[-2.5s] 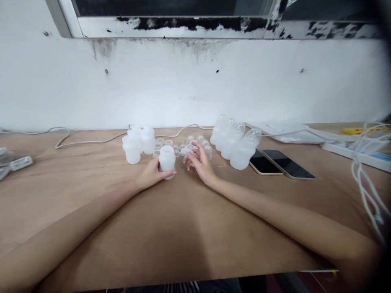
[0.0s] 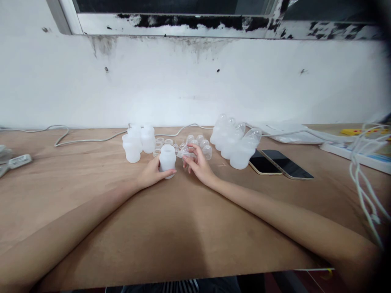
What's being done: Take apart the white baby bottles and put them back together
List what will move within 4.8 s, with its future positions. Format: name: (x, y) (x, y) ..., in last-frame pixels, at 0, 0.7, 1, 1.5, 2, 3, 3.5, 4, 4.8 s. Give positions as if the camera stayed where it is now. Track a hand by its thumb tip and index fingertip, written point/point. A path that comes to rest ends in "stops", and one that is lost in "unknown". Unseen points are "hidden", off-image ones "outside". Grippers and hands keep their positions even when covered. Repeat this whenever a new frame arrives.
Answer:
white baby bottle body: (167, 160) (168, 160) (172, 164) (169, 166) (162, 171) (172, 162) (169, 162) (166, 163) (171, 167)
clear collar with nipple: (188, 155) (187, 152) (186, 152) (186, 158) (184, 165) (186, 159) (184, 159) (184, 161) (186, 165)
left hand: (175, 171)/(172, 160) (175, 170)/(171, 154) (176, 174)/(173, 158) (173, 175)/(173, 165) (168, 175)/(171, 175) (173, 170)/(173, 155) (170, 172)/(174, 153) (168, 172)/(172, 154) (169, 174)/(172, 157)
right hand: (184, 156)/(187, 146) (187, 154)/(188, 143) (188, 154)/(188, 148) (183, 166)/(180, 153) (180, 175)/(181, 160) (184, 157)/(182, 159) (185, 156)/(183, 157) (185, 161)/(184, 154) (183, 160)/(185, 171)

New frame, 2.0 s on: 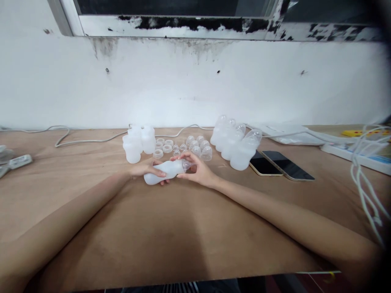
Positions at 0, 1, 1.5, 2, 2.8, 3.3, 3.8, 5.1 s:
white baby bottle body: (162, 172) (173, 163) (170, 163) (167, 164) (172, 167) (169, 168) (166, 160) (161, 159)
clear collar with nipple: (184, 166) (186, 160) (185, 160) (184, 162) (187, 166) (185, 166) (177, 152) (168, 145)
clear dome bottle cap: (206, 153) (206, 153) (206, 153) (206, 153) (206, 153) (206, 153) hidden (189, 156)
left hand: (168, 176)/(172, 176) (174, 171)/(174, 156) (171, 173)/(174, 153) (168, 172)/(173, 154) (169, 174)/(173, 158) (172, 179)/(175, 162) (171, 168)/(167, 153) (168, 163)/(167, 155)
right hand: (180, 176)/(181, 161) (184, 158)/(182, 160) (185, 157)/(183, 158) (186, 162)/(184, 155) (183, 161)/(185, 172) (180, 166)/(184, 165) unknown

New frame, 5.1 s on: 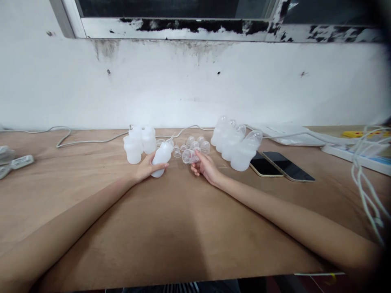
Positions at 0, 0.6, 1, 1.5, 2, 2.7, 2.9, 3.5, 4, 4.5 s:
white baby bottle body: (161, 160) (171, 167) (169, 174) (190, 133) (212, 136) stops
clear collar with nipple: (169, 146) (183, 161) (186, 161) (213, 121) hidden hidden hidden hidden hidden hidden
clear dome bottle cap: (189, 156) (189, 159) (192, 157) (222, 116) (220, 119) (217, 124) stops
clear screw collar ring: (158, 154) (158, 154) (158, 154) (158, 154) (158, 154) (158, 154) (158, 154) (158, 154) (159, 155) (166, 168)
left hand: (169, 163)/(167, 155) (173, 176)/(171, 161) (180, 177)/(181, 176) (180, 173)/(178, 160) (175, 173)/(175, 172) (176, 184)/(179, 171) (174, 190)/(180, 171) (174, 189)/(181, 171) (167, 169)/(167, 158) (171, 172)/(171, 161)
right hand: (195, 150)/(194, 157) (189, 159)/(187, 155) (190, 160)/(186, 155) (217, 122)/(216, 112) (212, 122)/(218, 116) (189, 145)/(187, 135) (176, 189)/(171, 170) (177, 188)/(171, 170) (187, 161)/(187, 150) (185, 163)/(184, 163)

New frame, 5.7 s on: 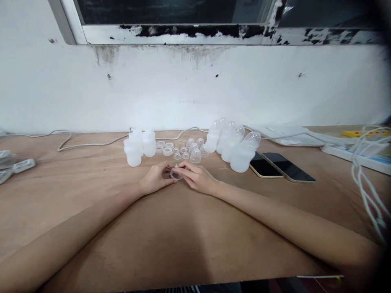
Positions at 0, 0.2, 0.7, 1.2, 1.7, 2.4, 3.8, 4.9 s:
left hand: (177, 180)/(177, 169) (177, 178)/(175, 167) (176, 177)/(174, 165) (176, 174)/(172, 163) (177, 175)/(176, 165) (174, 175)/(174, 172) stops

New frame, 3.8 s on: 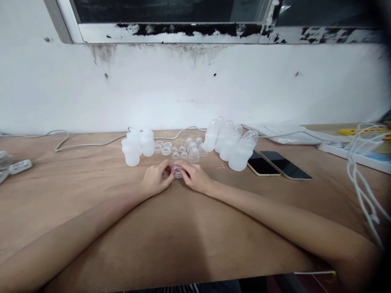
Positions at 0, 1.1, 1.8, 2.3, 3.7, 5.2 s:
white baby bottle body: (131, 154) (131, 154) (131, 154) (131, 154) (164, 163) (168, 168)
clear screw collar ring: (177, 171) (176, 168) (173, 169) (175, 167) (181, 159) (184, 165)
clear silicone nipple: (177, 173) (176, 171) (174, 172) (175, 171) (181, 158) (188, 164)
left hand: (173, 173)/(172, 172) (172, 172)/(172, 171) (171, 171)/(169, 171) (172, 170)/(170, 170) (170, 169)/(166, 153) (172, 176)/(169, 163)
right hand: (180, 170)/(172, 166) (177, 169)/(172, 167) (177, 168)/(170, 166) (177, 167)/(171, 166) (180, 160)/(178, 152) (186, 158)/(182, 162)

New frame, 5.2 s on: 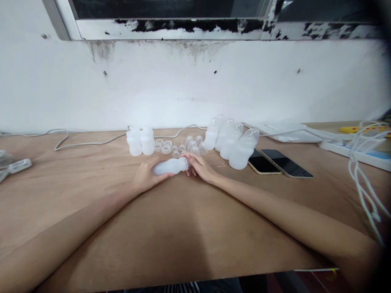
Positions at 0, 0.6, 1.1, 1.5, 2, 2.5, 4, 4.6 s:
white baby bottle body: (169, 167) (169, 167) (169, 167) (169, 169) (171, 168) (163, 160) (166, 165) (166, 168)
clear screw collar ring: (185, 164) (185, 164) (185, 165) (184, 166) (185, 165) (177, 153) (180, 159) (181, 161)
clear silicone nipple: (189, 163) (189, 163) (189, 164) (187, 160) (184, 155) (182, 151) (186, 158) (187, 159)
clear dome bottle cap: (194, 152) (194, 152) (194, 152) (194, 152) (194, 152) (192, 157) (188, 157) (189, 158)
left hand: (173, 175)/(169, 161) (173, 174)/(169, 160) (173, 175)/(169, 161) (172, 177)/(169, 162) (173, 177)/(169, 164) (168, 165)/(162, 156) (170, 170)/(164, 160) (172, 167)/(169, 165)
right hand: (186, 157)/(182, 161) (186, 158)/(183, 159) (185, 160)/(182, 160) (182, 164)/(184, 167) (185, 155)/(187, 169) (188, 161)/(191, 153) (186, 163)/(182, 153) (182, 168)/(181, 155)

